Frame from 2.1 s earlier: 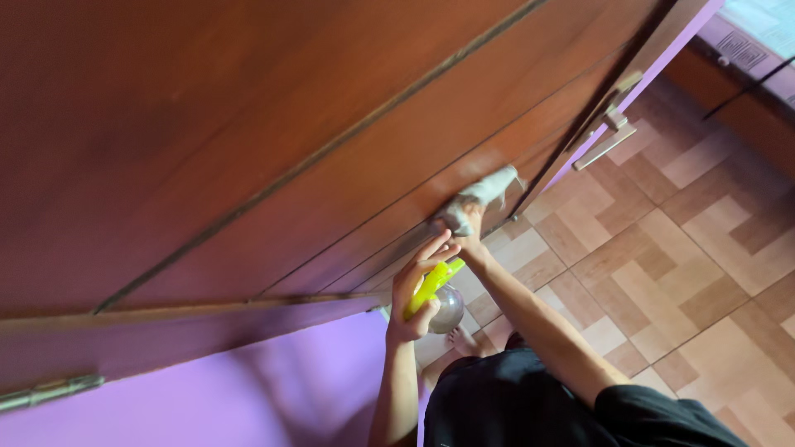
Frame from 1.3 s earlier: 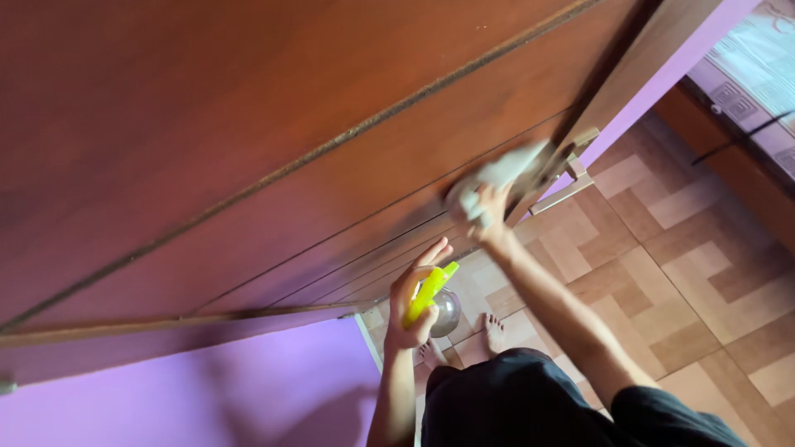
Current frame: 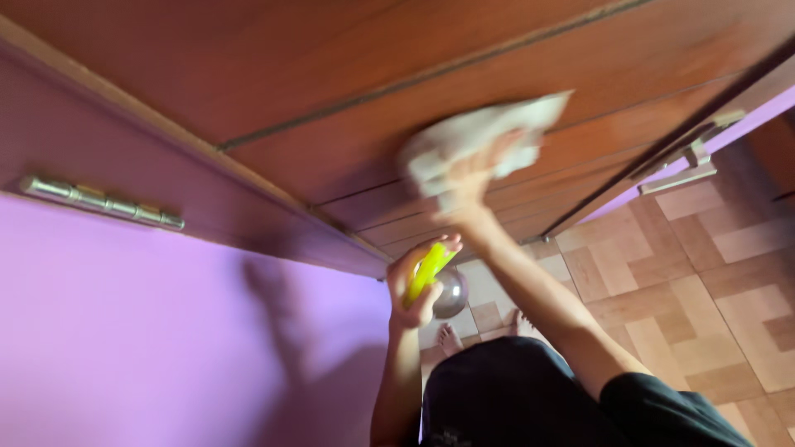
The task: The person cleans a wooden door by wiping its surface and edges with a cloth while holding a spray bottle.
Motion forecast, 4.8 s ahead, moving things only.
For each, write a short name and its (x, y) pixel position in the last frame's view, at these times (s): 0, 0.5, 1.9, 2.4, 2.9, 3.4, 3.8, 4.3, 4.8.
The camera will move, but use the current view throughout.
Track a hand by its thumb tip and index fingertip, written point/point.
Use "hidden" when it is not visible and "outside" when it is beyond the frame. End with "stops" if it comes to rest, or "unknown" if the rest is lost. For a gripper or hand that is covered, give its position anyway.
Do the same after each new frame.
light grey cloth: (478, 139) (519, 127) (372, 160) (571, 133) (531, 169) (614, 144) (751, 61) (643, 144) (716, 61)
clear spray bottle with yellow trigger: (440, 283) (402, 297) (364, 312) (391, 302) (476, 272) (546, 245) (589, 236) (607, 233) (577, 238)
left hand: (430, 287)/(440, 247) (400, 299)/(408, 269) (360, 313)/(357, 278) (385, 303)/(387, 269) (469, 272)/(479, 241) (540, 248)/(554, 219) (583, 234)/(596, 204) (603, 233)/(613, 201) (571, 239)/(585, 211)
right hand: (428, 182)/(428, 159) (425, 167)/(433, 140) (327, 209)/(336, 175) (526, 141)/(558, 116) (471, 187)/(501, 153) (555, 167)/(593, 135) (619, 108)/(710, 56) (578, 163)/(623, 129) (587, 121)/(590, 107)

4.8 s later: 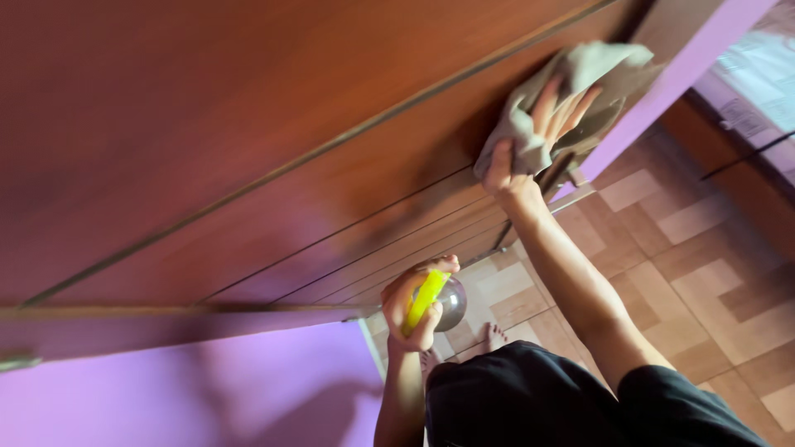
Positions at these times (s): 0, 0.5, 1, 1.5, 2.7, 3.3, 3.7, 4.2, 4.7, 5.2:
light grey cloth: (562, 99) (493, 132) (227, 243) (268, 285) (303, 312) (330, 275) (411, 183) (498, 191) (509, 196) (581, 153)
clear spray bottle with yellow trigger: (437, 300) (352, 353) (271, 407) (233, 425) outside (265, 410) (304, 383) (398, 341) (505, 293) (547, 243)
left hand: (435, 301)/(440, 273) (349, 352)/(358, 322) (271, 415)/(271, 378) (230, 428)/(228, 386) outside/(202, 425) (261, 411)/(259, 373) (301, 383)/(302, 350) (396, 339)/(408, 310) (502, 291)/(515, 262) (544, 241)/(561, 214)
right hand: (466, 165)/(469, 150) (373, 201)/(381, 169) (194, 313)/(171, 266) (257, 335)/(237, 297) (289, 346)/(273, 319) (299, 303)/(295, 276) (354, 237)/(363, 206) (451, 207)/(480, 178) (478, 225)/(489, 193) (525, 174)/(579, 137)

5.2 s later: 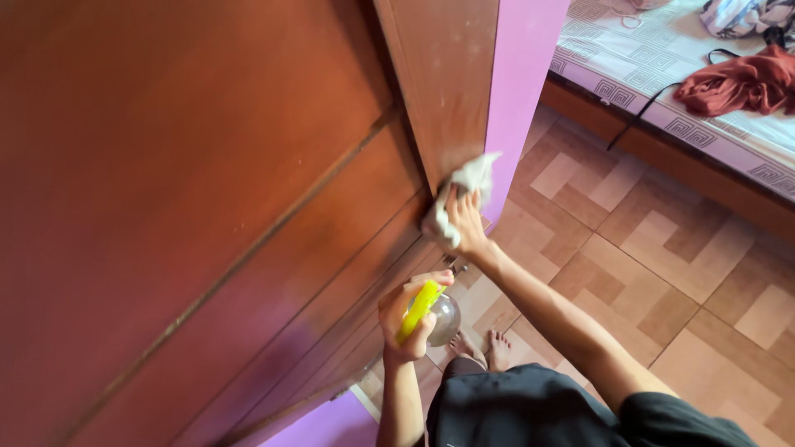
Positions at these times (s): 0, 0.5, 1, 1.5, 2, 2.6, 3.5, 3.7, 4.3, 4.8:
light grey cloth: (462, 192) (459, 171) (450, 119) (463, 154) (459, 190) (460, 192) (472, 229) (469, 237) (510, 259) (566, 206)
clear spray bottle with yellow trigger: (430, 314) (431, 288) (468, 273) (513, 273) (509, 281) (515, 281) (502, 320) (504, 334) (509, 354) (575, 347)
brown wooden door: (261, 211) (261, 211) (261, 211) (261, 211) (261, 211) (261, 211) (261, 211) (261, 211) (297, 256) (316, 262)
left hand: (428, 312)/(433, 283) (431, 283)/(439, 259) (465, 273)/(455, 246) (512, 269)/(497, 242) (510, 279)/(493, 256) (515, 287)/(501, 260) (504, 322)/(491, 290) (504, 333)/(493, 303) (509, 347)/(507, 317) (574, 347)/(565, 313)
right hand: (423, 224)/(454, 180) (423, 213)/(442, 168) (415, 172)/(457, 112) (445, 193)/(453, 140) (454, 231)/(446, 189) (452, 240)/(440, 196) (483, 265)/(461, 242) (465, 270)/(460, 246) (519, 279)/(511, 269) (530, 221)/(574, 147)

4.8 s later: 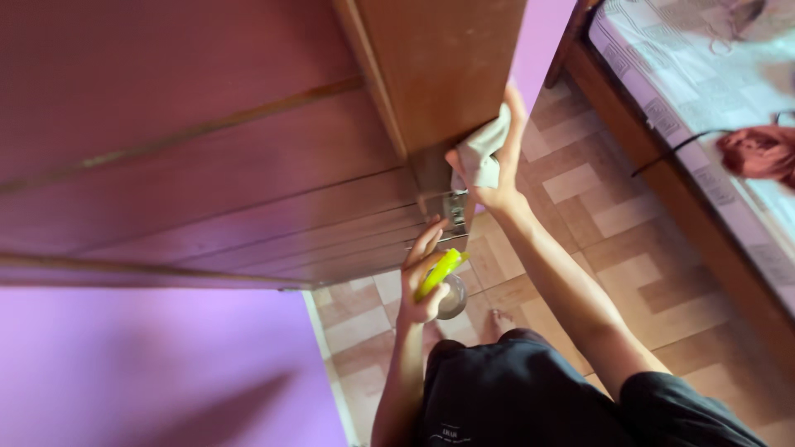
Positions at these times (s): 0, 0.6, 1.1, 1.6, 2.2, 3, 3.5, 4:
light grey cloth: (482, 151) (496, 218) (507, 338) outside outside outside outside outside
clear spray bottle with yellow trigger: (445, 284) (508, 330) (530, 445) outside outside outside outside outside
brown wooden door: (292, 149) (330, 188) (356, 264) (343, 397) outside outside outside outside
left hand: (444, 284)/(452, 255) (507, 337)/(501, 296) outside/(520, 403) outside outside outside outside outside
right hand: (448, 154)/(507, 93) (471, 212)/(498, 164) (485, 343)/(506, 302) outside outside outside outside outside

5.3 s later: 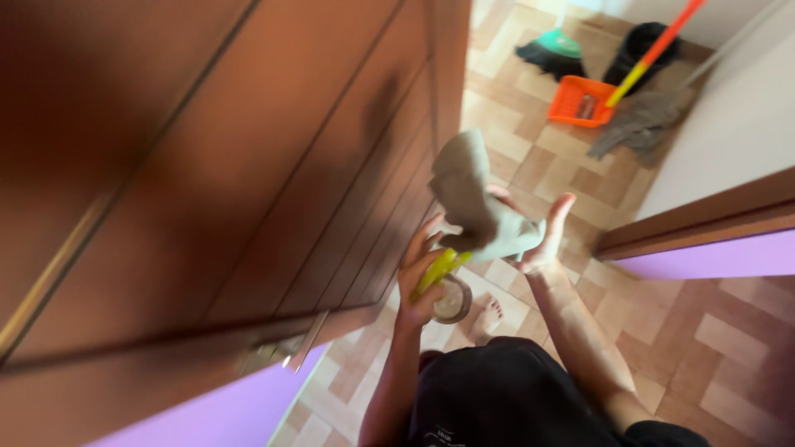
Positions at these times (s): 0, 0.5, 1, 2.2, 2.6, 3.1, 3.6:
light grey cloth: (478, 205) (569, 111) outside outside outside outside outside
clear spray bottle with yellow trigger: (446, 286) (546, 167) (567, 9) outside outside outside outside
left hand: (442, 287)/(448, 251) (536, 160)/(557, 134) (566, 5)/outside outside outside outside outside
right hand: (572, 197)/(483, 186) (662, 92)/(563, 92) outside outside outside outside outside

